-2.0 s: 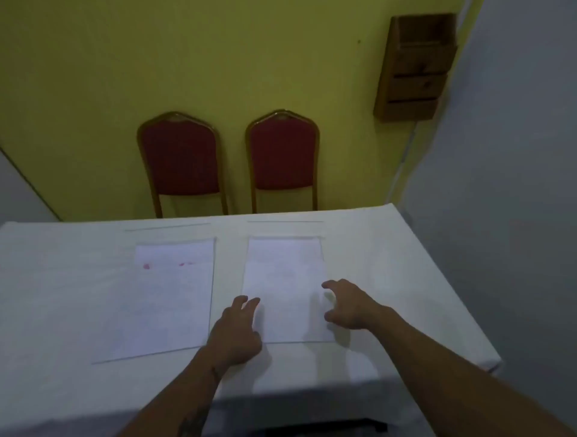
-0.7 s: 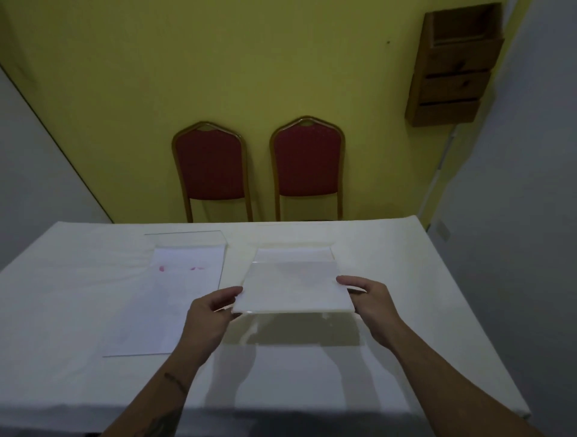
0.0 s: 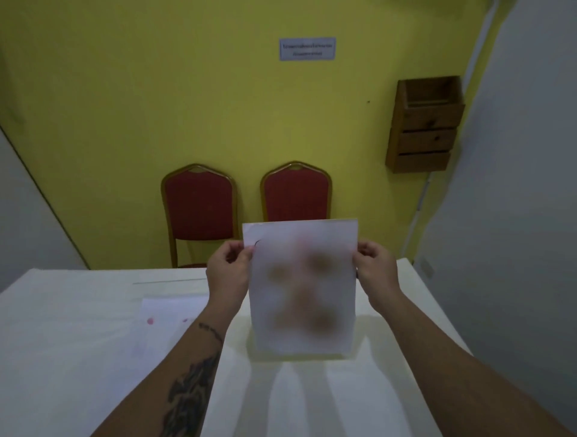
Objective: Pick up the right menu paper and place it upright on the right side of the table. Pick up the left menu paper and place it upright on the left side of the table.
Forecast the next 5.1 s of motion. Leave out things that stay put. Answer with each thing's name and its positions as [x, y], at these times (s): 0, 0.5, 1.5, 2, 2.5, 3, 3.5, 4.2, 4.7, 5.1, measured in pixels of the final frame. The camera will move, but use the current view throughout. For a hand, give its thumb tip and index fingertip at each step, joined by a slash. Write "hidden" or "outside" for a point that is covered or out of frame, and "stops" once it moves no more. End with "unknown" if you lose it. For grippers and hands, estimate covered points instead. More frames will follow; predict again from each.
Chinese food menu in clear acrylic stand: [151, 347] [151, 347] [151, 347] [151, 347] [151, 347] [152, 352] [141, 328] [114, 318] [121, 313] [123, 312]
left hand: [252, 244]/[251, 250] [260, 251]/[257, 250] [226, 307]/[227, 296] [138, 384]/[143, 369] [98, 418]/[105, 386] [75, 401]/[82, 381] [77, 352]/[77, 338] [53, 273]/[54, 273] [68, 297]/[61, 282] [79, 301]/[71, 293]
right hand: [347, 251]/[343, 250] [352, 266]/[352, 256] [305, 316]/[310, 297] [216, 365]/[220, 341] [183, 403]/[198, 374] [206, 387]/[200, 363] [194, 347]/[186, 331] [172, 265]/[165, 267] [180, 277]/[181, 263] [177, 286]/[185, 270]

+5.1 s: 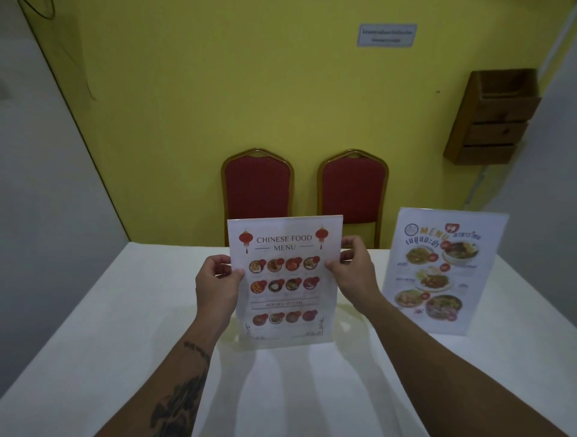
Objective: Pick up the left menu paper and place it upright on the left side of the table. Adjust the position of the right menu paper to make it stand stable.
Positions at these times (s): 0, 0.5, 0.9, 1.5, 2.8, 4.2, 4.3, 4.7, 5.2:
Thai food menu in clear acrylic stand: [438, 273] [438, 273] [438, 273] [438, 273] [438, 273] [433, 275] [433, 275] [432, 272] [486, 244]
Chinese food menu in clear acrylic stand: [286, 281] [275, 262] [197, 242] [131, 225] [129, 227] hidden hidden hidden hidden
left hand: [240, 269]/[234, 262] [226, 265]/[219, 261] [145, 251]/[135, 245] [89, 234]/[79, 227] [175, 243]/[174, 235] [404, 256]/[395, 240] [399, 253]/[394, 245] [395, 249]/[392, 242] [446, 216]/[444, 211]
right hand: [328, 259]/[336, 245] [305, 241]/[312, 229] [230, 217]/[234, 205] [174, 208]/[176, 200] [252, 232]/[253, 217] [491, 254]/[500, 241] [488, 257]/[492, 245] [482, 256]/[493, 247] [549, 238]/[556, 230]

